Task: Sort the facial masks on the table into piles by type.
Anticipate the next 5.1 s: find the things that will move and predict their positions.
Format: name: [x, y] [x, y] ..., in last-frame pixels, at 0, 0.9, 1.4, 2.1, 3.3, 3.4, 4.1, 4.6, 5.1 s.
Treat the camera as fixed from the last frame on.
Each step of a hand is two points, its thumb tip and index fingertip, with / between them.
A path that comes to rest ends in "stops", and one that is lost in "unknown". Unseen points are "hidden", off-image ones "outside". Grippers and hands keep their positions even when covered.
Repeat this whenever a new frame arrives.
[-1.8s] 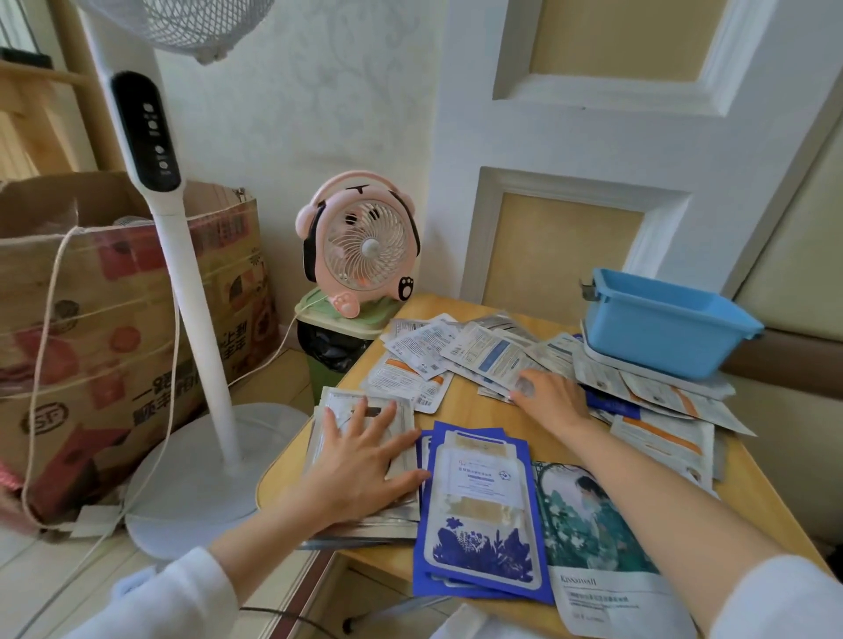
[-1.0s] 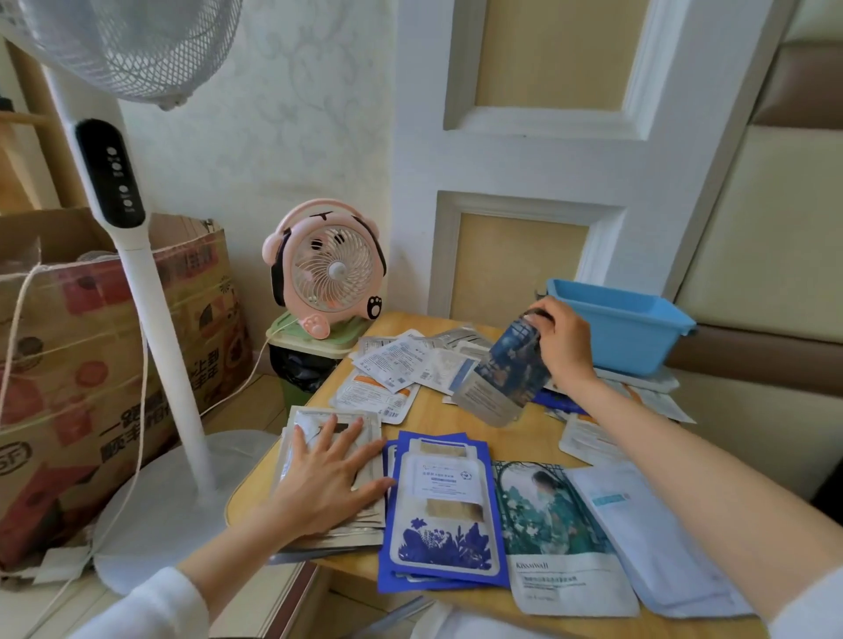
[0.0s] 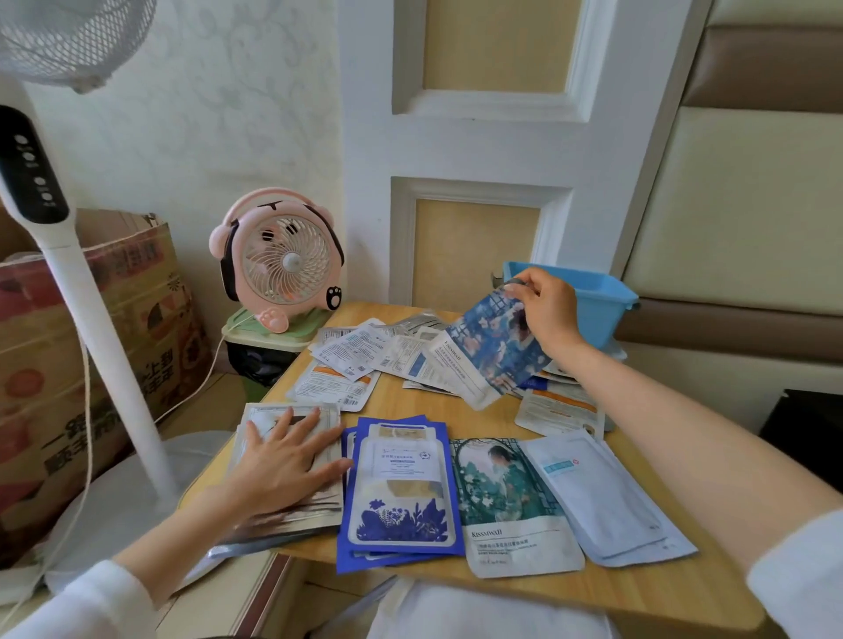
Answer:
blue illustrated mask packet: [489, 347] [443, 367] [490, 401] [490, 401] [490, 401] [490, 401] [490, 401] [490, 401] hidden
blue illustrated mask packet: hidden hidden [421, 350] [417, 354] [378, 327] [398, 305] [530, 307] [506, 359] [489, 393]
left hand: [348, 462]/[346, 415] [422, 368]/[421, 360] [455, 378]/[439, 358] [426, 386]/[441, 368] [348, 314]/[351, 315] [354, 291]/[363, 283] [402, 338]/[402, 352] [367, 403]/[377, 380] [380, 394]/[385, 389]
right hand: [509, 285]/[509, 293] [518, 441]/[514, 393] [528, 424]/[521, 383] [529, 411]/[520, 379] [441, 382]/[460, 332] [445, 336]/[454, 312] [531, 331]/[535, 324] [512, 370]/[527, 362] [459, 427]/[454, 396]

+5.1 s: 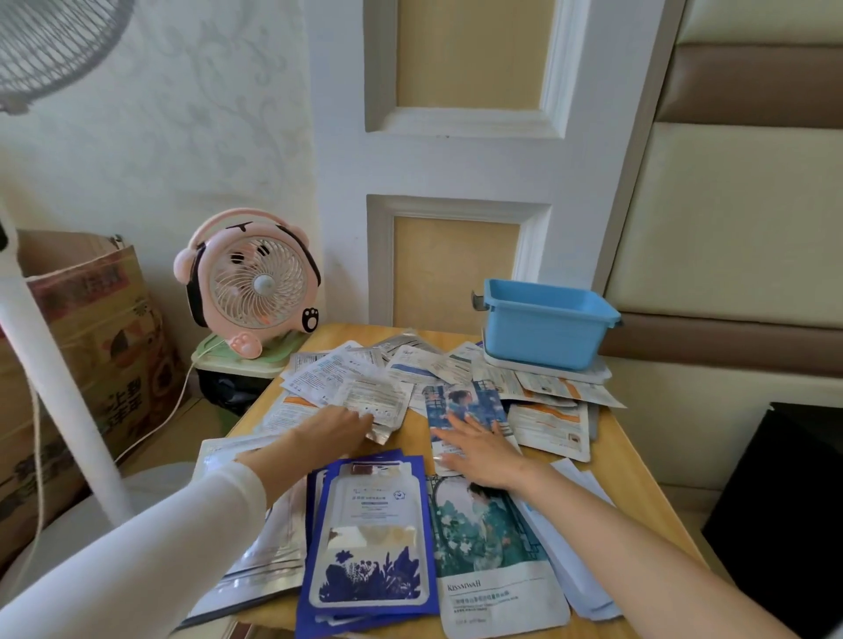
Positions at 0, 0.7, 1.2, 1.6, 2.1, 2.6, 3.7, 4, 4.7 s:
silver bottle-print mask packet: [370, 407] [386, 382] [236, 500] stops
orange illustrated mask packet: [290, 414] [290, 414] [290, 414] [293, 415] [318, 375] [383, 365] [365, 428] stops
white mask packet with teal label: [329, 374] [329, 374] [329, 374] [329, 374] [329, 374] [329, 374] [329, 374] [339, 373] [383, 381]
left hand: [352, 427]/[359, 420] [343, 368]/[356, 379] [213, 508]/[212, 468] [279, 526]/[284, 450] [301, 569]/[319, 486] [305, 542]/[301, 445] [321, 396]/[318, 380] [318, 387]/[279, 369] [405, 424]/[429, 409]
right hand: [438, 459]/[433, 424] [418, 390]/[418, 376] [344, 445]/[330, 427] [328, 430]/[317, 430] [352, 379]/[351, 392] [442, 339]/[430, 332] [402, 406]/[409, 359] [368, 453]/[354, 425] [411, 362]/[398, 361]

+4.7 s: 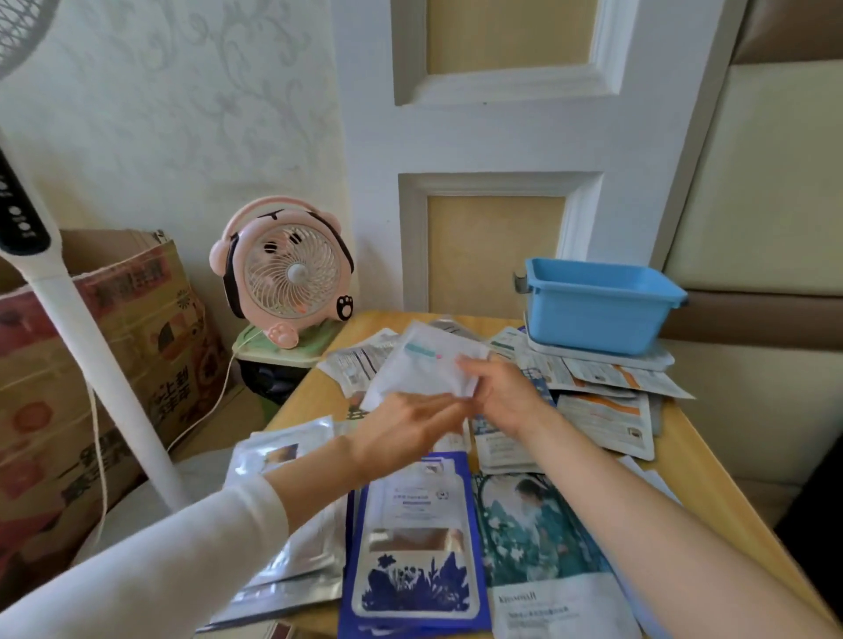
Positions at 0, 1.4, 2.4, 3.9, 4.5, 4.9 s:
white mask packet with teal label: [421, 373] [669, 538] [651, 531] stops
orange illustrated mask packet: [607, 423] [604, 418] [446, 323] [444, 395] stops
orange illustrated mask packet: [627, 378] [627, 378] [627, 378] [622, 378] [624, 380] [592, 331]
left hand: [448, 420]/[474, 404] [652, 570]/[648, 507] [421, 341]/[420, 336] [306, 440]/[320, 405] [351, 443]/[344, 443] [364, 415]/[353, 407]
right hand: [452, 352]/[437, 352] [614, 444]/[601, 409] [618, 388]/[604, 367] [617, 395]/[611, 383] [617, 390]/[615, 397] [619, 292]/[605, 304]

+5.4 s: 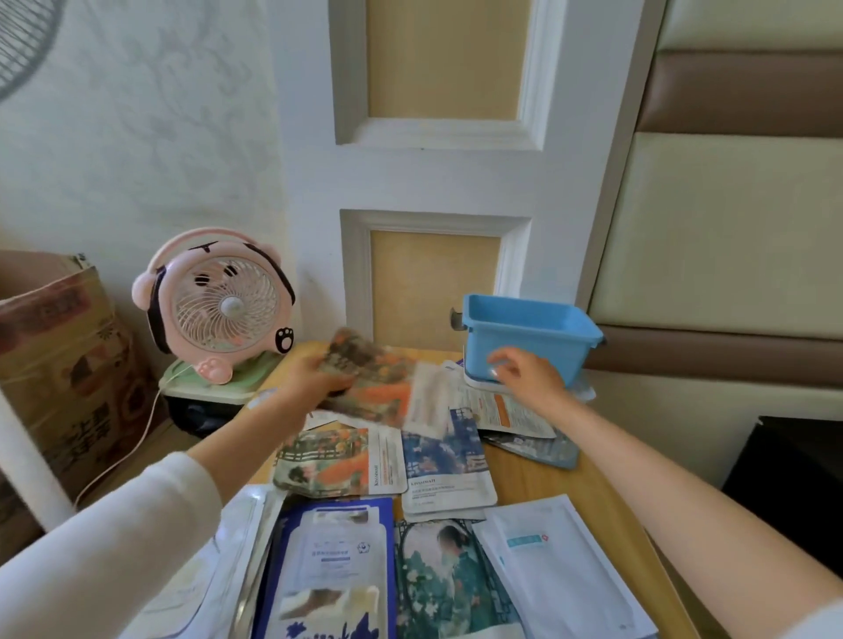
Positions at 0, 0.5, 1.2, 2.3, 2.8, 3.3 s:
orange illustrated mask packet: [385, 383] [344, 453] [347, 460] hidden hidden hidden
orange illustrated mask packet: [503, 410] [498, 403] [506, 343] [343, 454] stops
silver bottle-print mask packet: [533, 448] [533, 448] [533, 448] [538, 436] [559, 420] [572, 405]
left hand: [352, 387]/[349, 379] [310, 436]/[307, 435] [376, 441]/[337, 394] [321, 460]/[284, 416] [406, 497]/[417, 434] [391, 498]/[393, 456]
right hand: [490, 371]/[483, 364] [505, 434]/[498, 415] [545, 354]/[535, 359] [542, 450]/[530, 432] [609, 392]/[596, 392] [628, 399]/[614, 400]

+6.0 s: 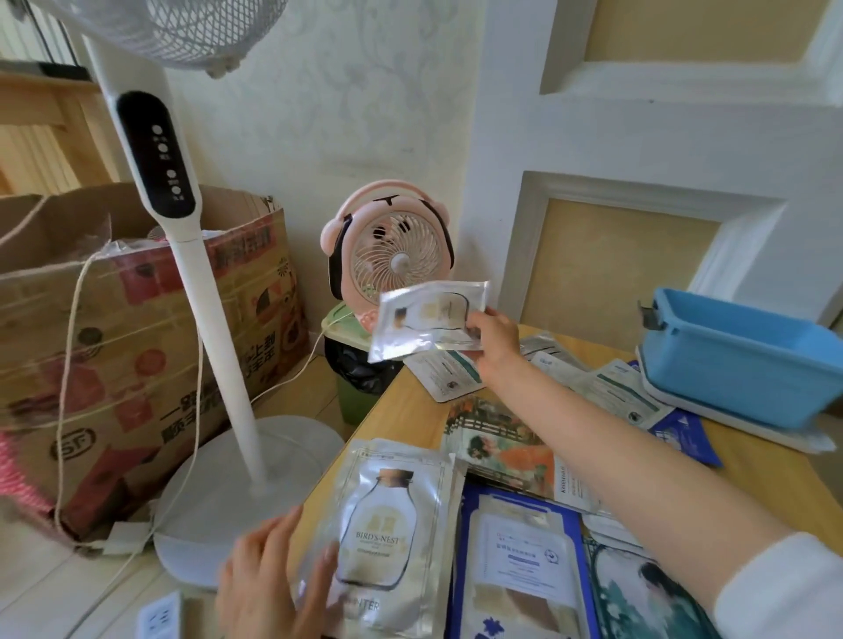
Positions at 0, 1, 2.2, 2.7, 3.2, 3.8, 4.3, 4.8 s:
silver bottle-print mask packet: [429, 320] [382, 505] [386, 516] [386, 516] [386, 516] hidden hidden hidden
silver bottle-print mask packet: [547, 352] [547, 352] [557, 348] [459, 378] [416, 416] [403, 512] [373, 520] [373, 520]
left hand: [345, 529]/[322, 510] [355, 490]/[325, 452] [399, 522]/[357, 461] [369, 495]/[371, 487] [262, 427]/[327, 414] [383, 509]/[360, 467] [476, 545]/[480, 480] [465, 546]/[467, 474]
right hand: [462, 327]/[459, 316] [509, 374]/[537, 358] [544, 350]/[553, 358] [508, 357]/[499, 367] [473, 388]/[464, 398] [408, 446]/[389, 429] [437, 405]/[447, 368] [454, 390]/[454, 387]

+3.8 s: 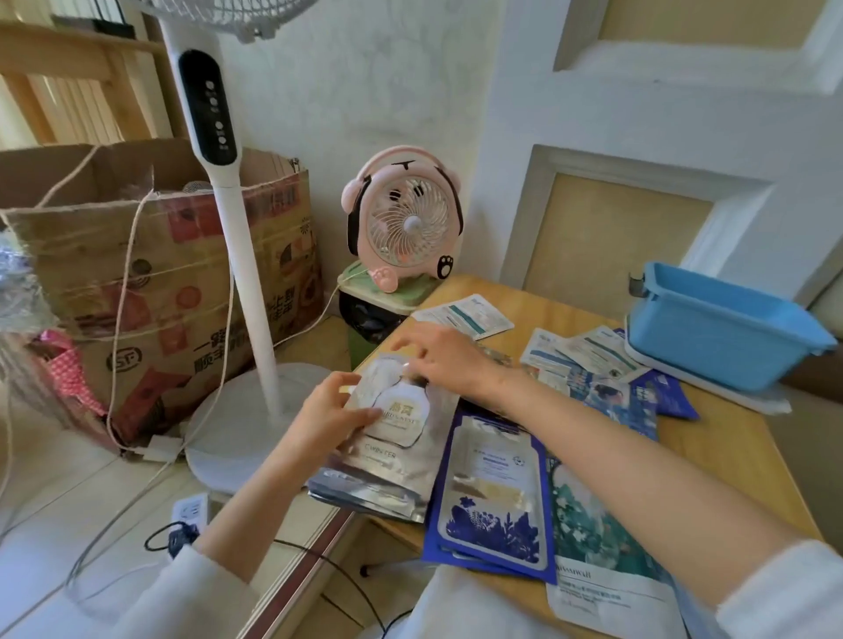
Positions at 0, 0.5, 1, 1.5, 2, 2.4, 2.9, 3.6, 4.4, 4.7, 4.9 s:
silver bottle-print mask packet: [398, 419] [373, 422] stops
green illustrated mask packet: [464, 318] [464, 318] [457, 313] [450, 294] [486, 371] [574, 457] [629, 560] stops
green illustrated mask packet: [605, 356] [605, 356] [605, 356] [605, 356] [605, 356] [605, 356] [605, 356] [600, 353] [587, 308] [585, 373] [589, 409]
left hand: [382, 410]/[365, 381] [453, 436]/[463, 396] [445, 439]/[453, 392] [448, 429]/[446, 386] [450, 389]/[449, 385] [530, 467]/[526, 502] [613, 584]/[623, 506] [609, 582]/[614, 496] [607, 577]/[613, 496] [519, 391]/[553, 410] [520, 387]/[555, 408]
right hand: [405, 366]/[391, 352] [436, 348]/[447, 319] [451, 338]/[452, 336] [493, 279]/[490, 279] [506, 335]/[505, 324] [578, 400]/[572, 390] [645, 428]/[643, 418] [594, 374]/[589, 379] [601, 319]/[603, 294] [633, 340]/[622, 309] [636, 373]/[620, 338]

